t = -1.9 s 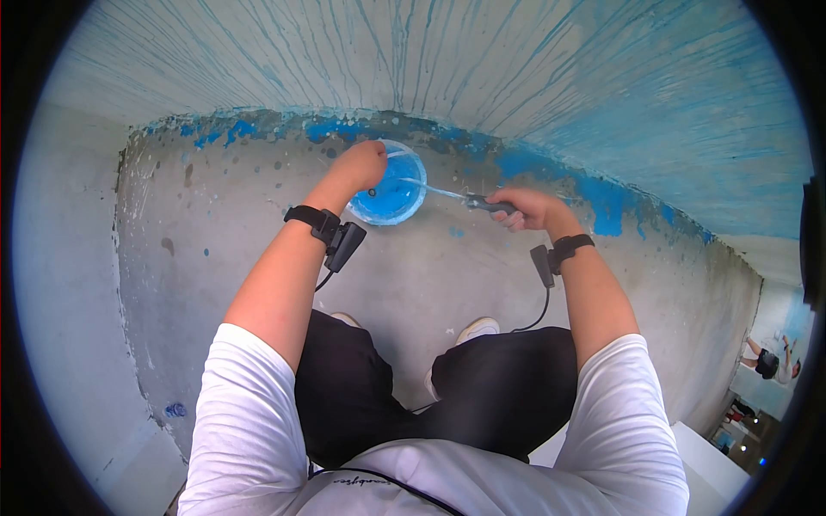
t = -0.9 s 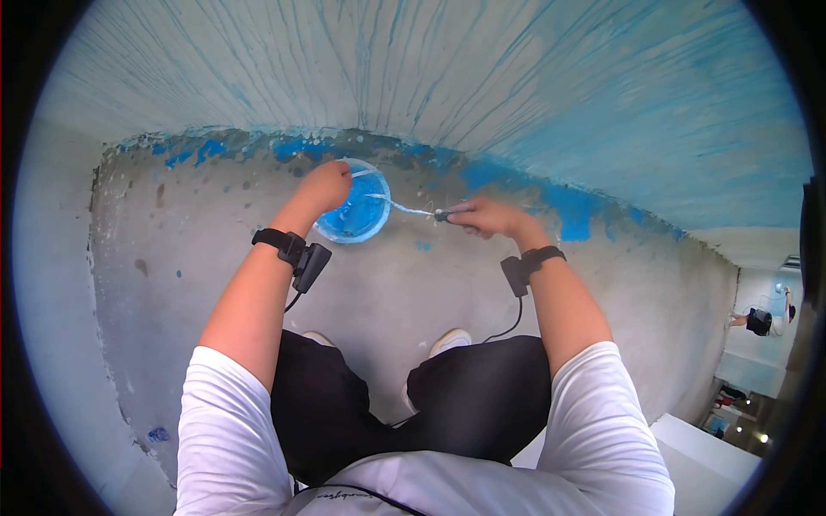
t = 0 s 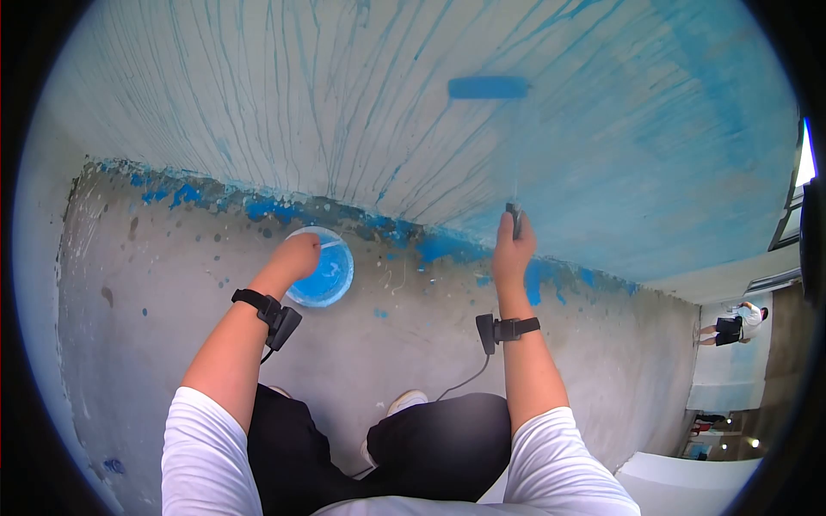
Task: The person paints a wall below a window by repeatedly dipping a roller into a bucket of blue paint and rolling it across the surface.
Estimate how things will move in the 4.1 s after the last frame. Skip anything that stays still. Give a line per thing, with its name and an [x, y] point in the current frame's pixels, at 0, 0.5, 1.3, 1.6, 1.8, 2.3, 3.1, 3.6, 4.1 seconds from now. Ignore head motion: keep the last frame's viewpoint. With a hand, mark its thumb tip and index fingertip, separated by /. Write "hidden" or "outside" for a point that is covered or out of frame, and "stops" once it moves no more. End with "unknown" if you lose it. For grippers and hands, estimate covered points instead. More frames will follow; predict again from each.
blue paint roller with dark handle: [516, 144] [510, 210] [508, 225] [489, 176] [477, 163] [494, 214] [504, 231] [468, 170] [524, 204]
right hand: [502, 215]/[504, 227] [504, 256]/[506, 259] [505, 267]/[509, 272] [488, 230]/[493, 235] [483, 220]/[488, 227] [492, 260]/[499, 268] [503, 272]/[511, 280] [482, 222]/[486, 227] [501, 246]/[494, 258]

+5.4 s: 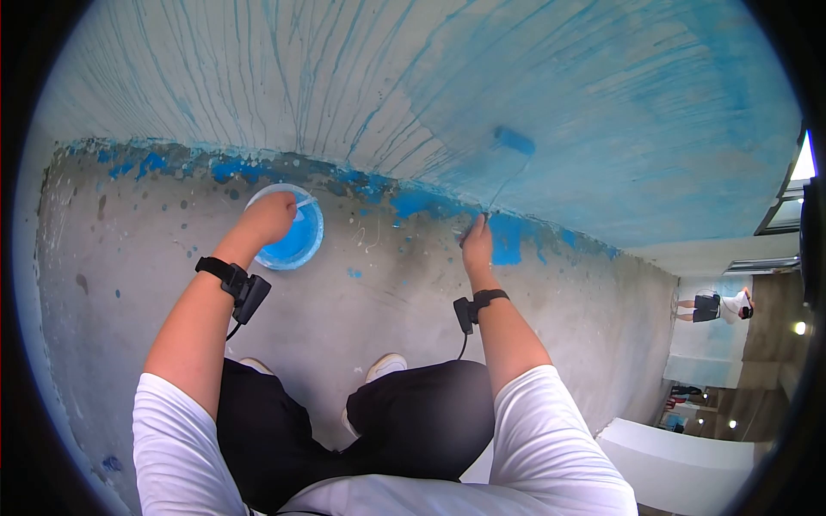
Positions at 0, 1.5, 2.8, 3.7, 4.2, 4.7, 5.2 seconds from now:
blue paint roller with dark handle: [514, 175] [523, 165] [561, 147] [506, 77] [477, 114] [464, 127] [463, 159]
right hand: [481, 214]/[471, 226] [475, 178]/[447, 188] [521, 173]/[493, 178] [463, 149]/[453, 166] [449, 173]/[446, 187] [447, 183]/[447, 188] [454, 209]/[464, 209]

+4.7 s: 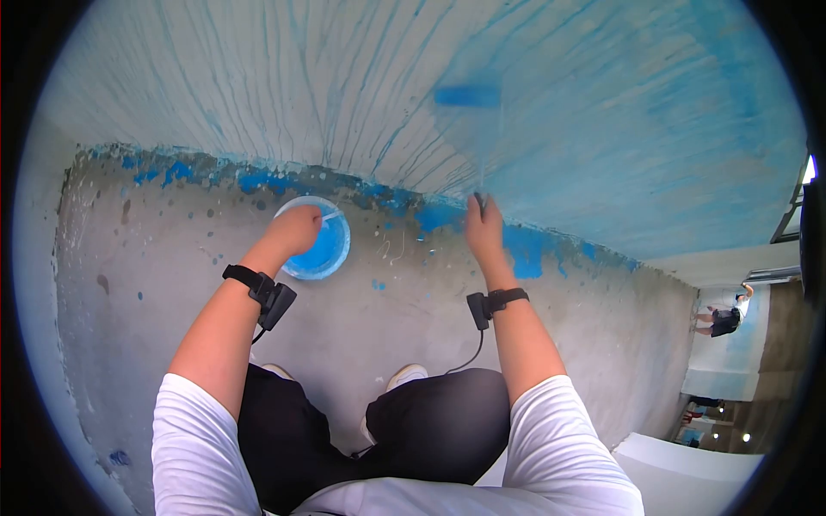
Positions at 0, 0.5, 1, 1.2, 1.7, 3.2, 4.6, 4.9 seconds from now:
blue paint roller with dark handle: [487, 142] [486, 174] [470, 160] [495, 199] [424, 133] [461, 189] [422, 179] [492, 209]
right hand: [471, 197]/[471, 202] [478, 223]/[487, 223] [473, 211]/[483, 212] [494, 241]/[502, 245] [446, 194]/[463, 194] [479, 232]/[492, 236] [455, 217]/[470, 222] [498, 248]/[509, 256]

